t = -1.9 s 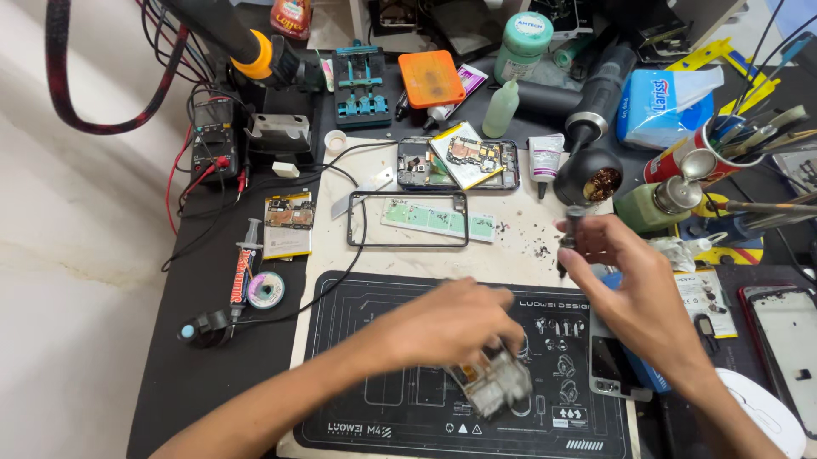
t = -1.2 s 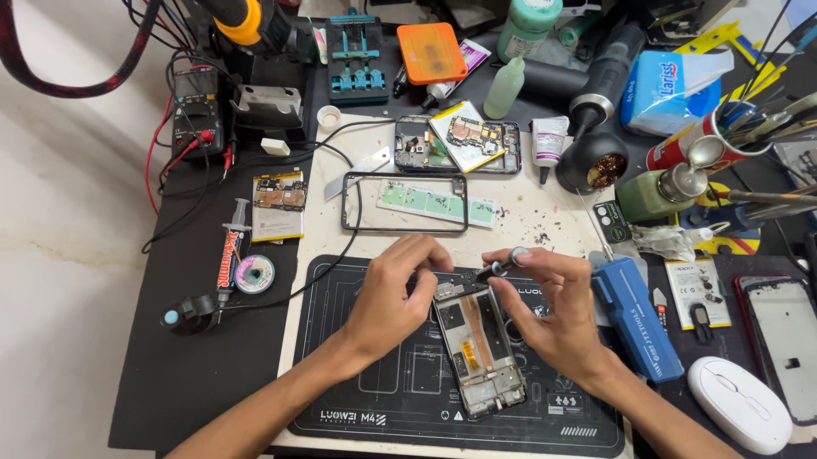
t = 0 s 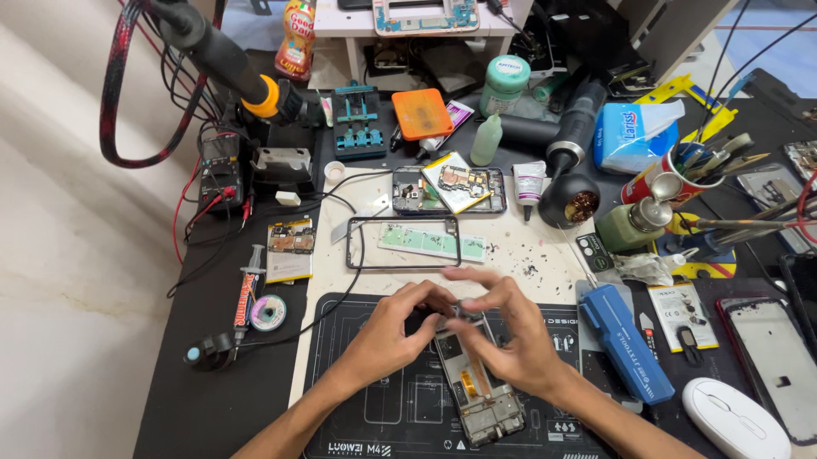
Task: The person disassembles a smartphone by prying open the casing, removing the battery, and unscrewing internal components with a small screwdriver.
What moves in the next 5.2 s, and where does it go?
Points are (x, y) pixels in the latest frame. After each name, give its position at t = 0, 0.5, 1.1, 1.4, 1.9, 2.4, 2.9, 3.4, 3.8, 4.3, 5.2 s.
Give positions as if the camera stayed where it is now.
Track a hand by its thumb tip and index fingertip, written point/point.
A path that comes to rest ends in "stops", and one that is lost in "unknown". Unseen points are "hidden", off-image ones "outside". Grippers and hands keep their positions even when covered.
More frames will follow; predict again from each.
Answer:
small black screwdriver: (457, 310) (454, 312) (457, 305) (457, 306) (458, 309) (462, 306) (512, 265) (522, 258) (517, 262) (508, 272) (498, 287)
left hand: (439, 319)/(451, 301) (441, 322)/(446, 302) (443, 322)/(451, 294) (442, 323)/(452, 292) (443, 327)/(451, 295) (443, 323)/(453, 292) (412, 267)/(421, 242) (389, 237)/(415, 211) (379, 254)/(406, 226) (403, 258)/(419, 235) (459, 328)/(459, 300)
right hand: (457, 326)/(468, 303) (465, 321)/(467, 307) (466, 321)/(471, 300) (468, 321)/(466, 303) (471, 325)/(472, 306) (476, 315)/(472, 293) (533, 268)/(549, 246) (539, 262)/(551, 242) (532, 267)/(545, 245) (520, 279)/(530, 257) (490, 300)/(512, 275)

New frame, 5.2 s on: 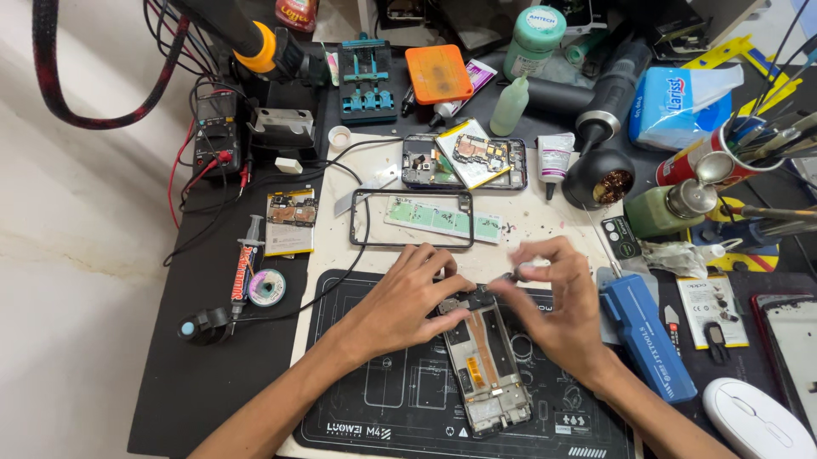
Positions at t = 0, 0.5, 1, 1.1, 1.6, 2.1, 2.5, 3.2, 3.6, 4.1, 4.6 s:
small black screwdriver: (509, 278) (500, 279) (498, 274) (506, 279) (506, 273) (506, 275) (491, 280) (479, 283) (460, 290) stops
left hand: (465, 319)/(466, 289) (467, 322)/(467, 288) (469, 322)/(467, 290) (469, 321)/(467, 291) (467, 313)/(468, 284) (410, 221)/(405, 215) (440, 275)/(441, 261) (461, 332)/(451, 289) (446, 350)/(437, 296) (447, 341)/(439, 295) (451, 342)/(444, 291)
right hand: (499, 291)/(526, 266) (501, 295)/(516, 271) (503, 290)/(514, 272) (496, 292)/(515, 272) (523, 282)/(530, 262) (524, 283)/(535, 262) (506, 290)/(511, 271) (493, 294)/(506, 274) (467, 307)/(476, 287) (465, 301)/(469, 283) (468, 295)/(476, 279)

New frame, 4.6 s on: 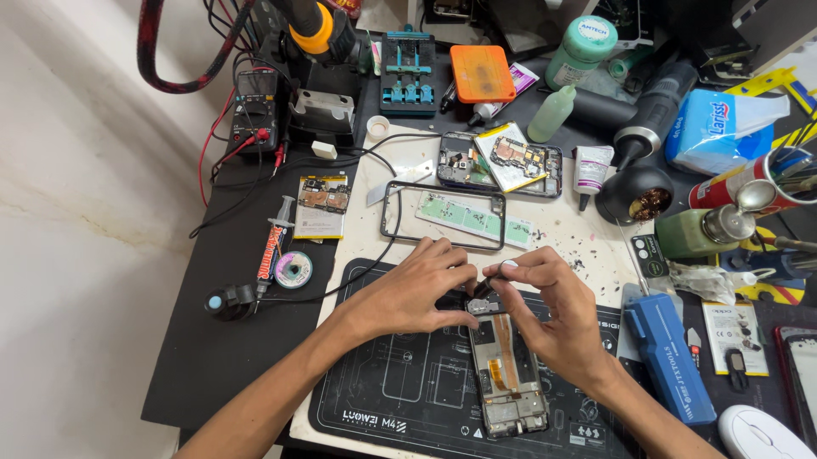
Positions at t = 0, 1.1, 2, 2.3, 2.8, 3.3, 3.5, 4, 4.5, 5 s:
small black screwdriver: (493, 280) (494, 283) (492, 287) (491, 289) (487, 292) (482, 288) (488, 279) (581, 235) (584, 241) (537, 294)
left hand: (475, 337)/(471, 286) (476, 332)/(464, 293) (467, 330)/(456, 296) (466, 325)/(457, 297) (465, 317)/(456, 295) (462, 319)/(453, 297) (467, 318)/(462, 293) (440, 215)/(434, 205) (476, 264)/(472, 245) (494, 316)/(493, 284)
right hand: (499, 292)/(512, 277) (488, 296)/(509, 282) (485, 303)/(499, 283) (484, 301)/(493, 285) (486, 306)/(503, 289) (484, 310)/(493, 287) (498, 294)/(504, 274) (597, 233)/(627, 207) (574, 260)/(564, 230) (528, 311)/(524, 274)

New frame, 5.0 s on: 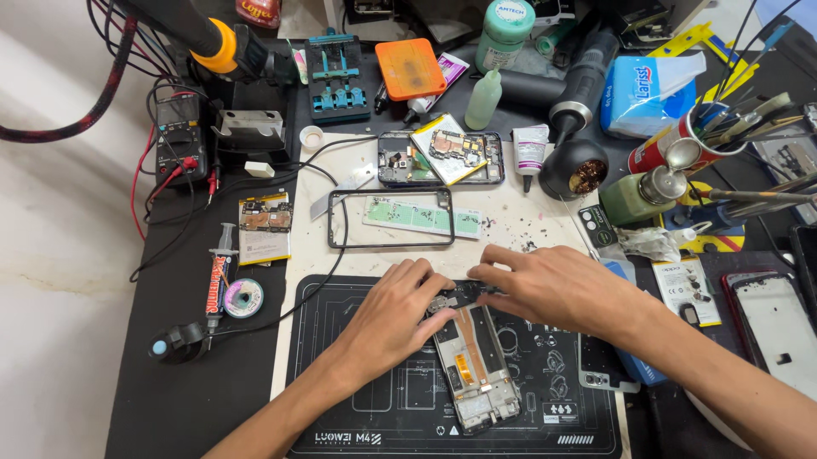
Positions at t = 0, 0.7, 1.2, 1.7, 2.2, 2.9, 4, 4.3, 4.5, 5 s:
small black screwdriver: (492, 289) (485, 304) (482, 304) (485, 299) (484, 306) (485, 308) (487, 306) (491, 304) (502, 297) (511, 298)
right hand: (484, 308)/(477, 271) (488, 311)/(483, 286) (489, 312)/(484, 283) (493, 313)/(476, 277) (495, 316)/(480, 279) (491, 319)/(480, 277) (488, 321)/(482, 286) (493, 318)/(487, 292) (500, 314)/(493, 286) (480, 316)/(475, 300)

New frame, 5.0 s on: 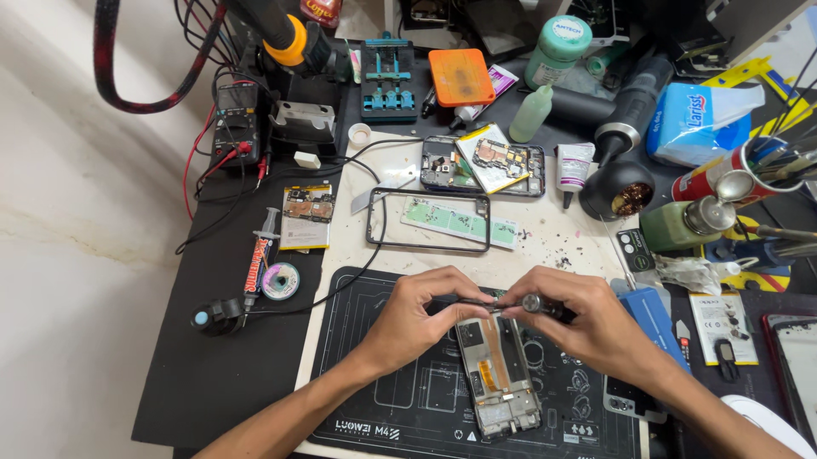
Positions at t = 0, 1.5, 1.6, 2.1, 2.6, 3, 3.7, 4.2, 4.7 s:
smartphone chassis with orange flex cable: (498, 367) (498, 367) (498, 367) (498, 367) (498, 365) (488, 345) (471, 350) (477, 369) (475, 375)
small black screwdriver: (546, 306) (324, 205) (345, 198) (583, 259) (618, 256) (615, 254) (606, 267) stops
black phone speaker cover: (475, 303) (314, 212) (318, 204) stops
left hand: (481, 317)/(489, 302) (394, 314)/(366, 322) (394, 313)/(368, 321) (412, 305)/(404, 297) (481, 311)/(474, 290) (466, 303)/(464, 277) (475, 316)/(473, 272) (484, 339)/(479, 296) (486, 355)/(491, 310)
right hand: (512, 322)/(508, 306) (325, 221)/(328, 193) (349, 210)/(357, 186) (562, 253)/(568, 242) (579, 269)/(583, 258) (580, 264)/(584, 255) (519, 332)/(521, 307) (505, 341)/(514, 319) (508, 348)/(515, 327)

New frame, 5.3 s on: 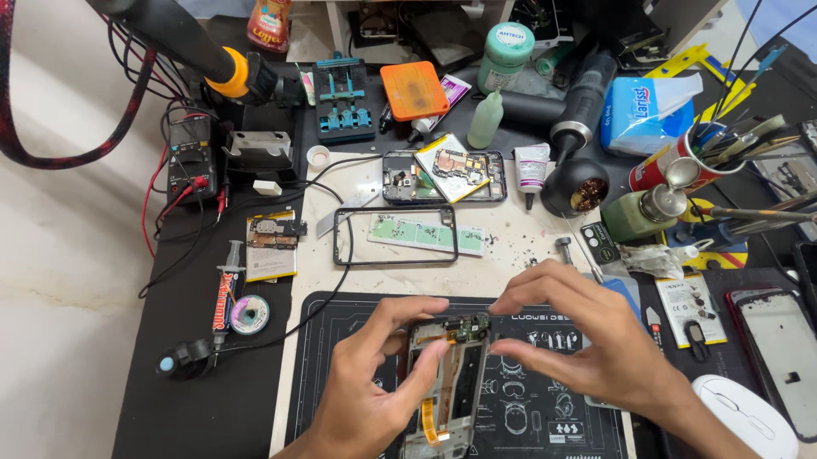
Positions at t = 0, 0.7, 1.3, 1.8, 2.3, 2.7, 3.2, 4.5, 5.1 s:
smartphone chassis with orange flex cable: (447, 386) (449, 387) (445, 369) (434, 376) (438, 386) (440, 388) (435, 385) (286, 275) (404, 338)
left hand: (441, 352)/(439, 307) (455, 373)/(453, 333) (450, 342)/(455, 305) (438, 321)/(436, 285) (438, 319)/(454, 313) (439, 323)/(454, 308) (428, 325)/(444, 308) (243, 329)/(213, 269) (374, 341)/(391, 319)
right hand: (499, 353)/(504, 308) (486, 361)/(491, 324) (479, 345)/(482, 306) (482, 325)/(483, 309) (476, 329)/(476, 312) (480, 327)/(482, 308) (489, 314)/(490, 295) (368, 255)/(351, 259) (437, 352)/(416, 300)

